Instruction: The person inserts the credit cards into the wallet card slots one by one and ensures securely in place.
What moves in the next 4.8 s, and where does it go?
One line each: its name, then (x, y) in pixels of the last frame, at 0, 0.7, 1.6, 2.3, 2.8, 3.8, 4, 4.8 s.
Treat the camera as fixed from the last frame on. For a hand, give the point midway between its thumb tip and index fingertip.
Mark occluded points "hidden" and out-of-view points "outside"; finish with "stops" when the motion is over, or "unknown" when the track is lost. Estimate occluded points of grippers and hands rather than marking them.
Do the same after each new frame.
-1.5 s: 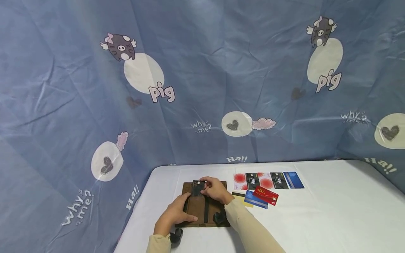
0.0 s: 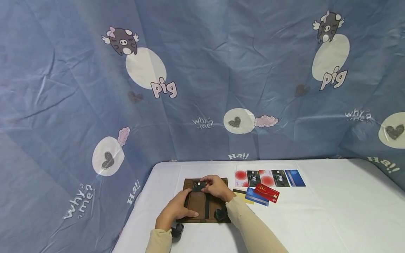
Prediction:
right hand: (197, 186) (197, 188) (195, 192) (195, 192) (195, 192) (197, 193) (197, 193) (213, 182)

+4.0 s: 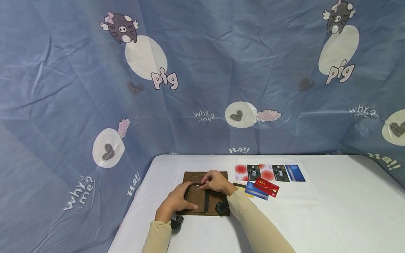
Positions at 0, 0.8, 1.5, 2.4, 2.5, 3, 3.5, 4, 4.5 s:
right hand: (197, 186) (214, 176) (244, 171) (255, 179) (256, 180) stops

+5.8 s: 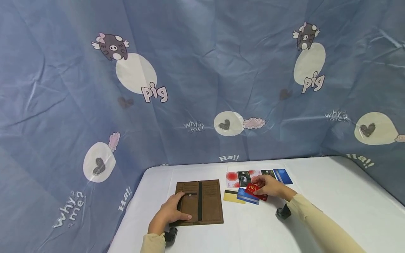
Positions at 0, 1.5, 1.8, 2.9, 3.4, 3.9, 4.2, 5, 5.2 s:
red VIP card: (256, 192) (256, 192) (256, 192) (234, 178) (222, 174) (211, 176) (204, 177) (193, 182) (192, 182)
right hand: (248, 188) (249, 191) (249, 191) (229, 172) (220, 169) (208, 170) (202, 171) (191, 176) (190, 177)

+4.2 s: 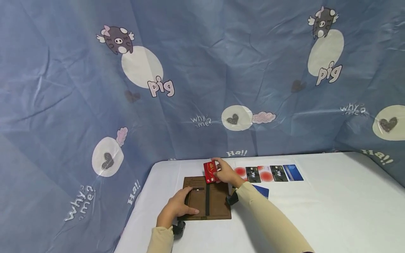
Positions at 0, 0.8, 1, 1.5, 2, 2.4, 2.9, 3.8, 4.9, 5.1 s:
red VIP card: (211, 172) (201, 177) (199, 178) (198, 178) (198, 179) (198, 180) (199, 180) (200, 183) (197, 186) (197, 186)
right hand: (209, 167) (198, 171) (197, 172) (196, 173) (196, 174) (198, 176) (198, 177) (198, 181) (197, 185) (197, 185)

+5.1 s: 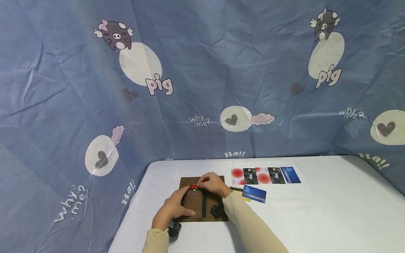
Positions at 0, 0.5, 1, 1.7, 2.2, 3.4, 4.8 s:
right hand: (194, 186) (193, 186) (193, 187) (193, 188) (192, 186) (193, 187) (225, 182)

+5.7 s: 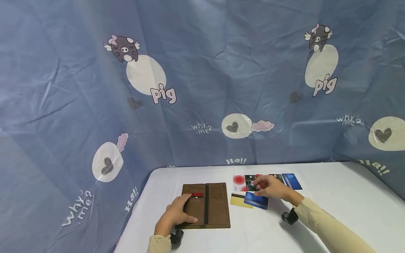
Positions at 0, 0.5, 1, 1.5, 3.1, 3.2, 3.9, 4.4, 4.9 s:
right hand: (249, 190) (249, 191) (247, 196) (246, 197) (246, 199) (245, 198) (245, 198) (246, 199) (244, 196)

